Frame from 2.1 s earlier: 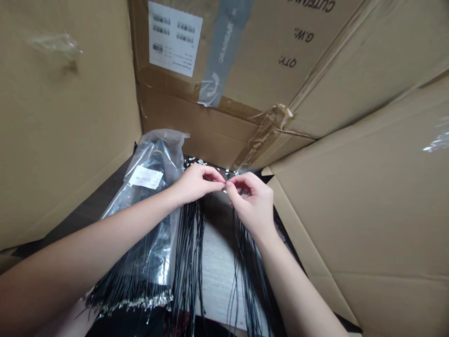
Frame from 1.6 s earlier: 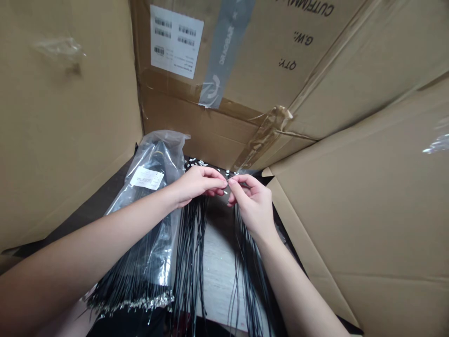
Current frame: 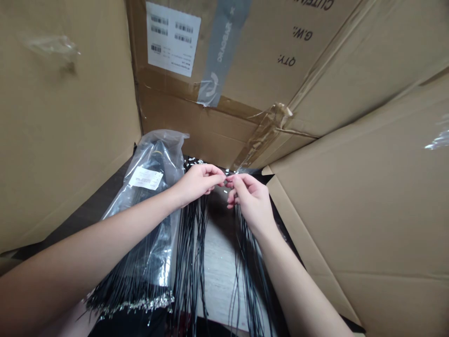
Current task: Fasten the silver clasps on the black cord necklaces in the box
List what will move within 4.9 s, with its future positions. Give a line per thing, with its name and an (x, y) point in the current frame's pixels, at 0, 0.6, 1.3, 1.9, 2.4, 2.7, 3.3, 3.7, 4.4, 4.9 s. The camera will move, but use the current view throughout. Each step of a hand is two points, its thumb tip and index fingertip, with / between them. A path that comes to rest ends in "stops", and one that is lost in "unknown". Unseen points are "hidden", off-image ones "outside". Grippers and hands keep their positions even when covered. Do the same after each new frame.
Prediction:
right hand: (232, 174)/(227, 181) (228, 190)/(223, 192) (231, 178)/(230, 172) (230, 179)/(229, 175) (233, 179)/(233, 174) (231, 180)/(232, 174) (229, 179)/(231, 178) stops

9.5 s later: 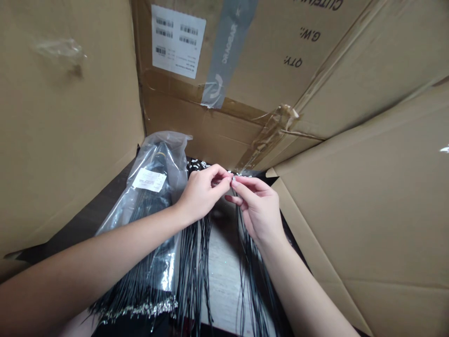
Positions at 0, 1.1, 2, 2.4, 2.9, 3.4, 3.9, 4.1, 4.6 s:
left hand: (232, 179)/(231, 184) (233, 182)/(232, 184) (233, 179)/(231, 182) (237, 182)/(235, 183) (233, 180)/(234, 185) (229, 181)/(230, 184) (229, 184)/(229, 187) (229, 185)/(227, 189) (226, 187)/(225, 190)

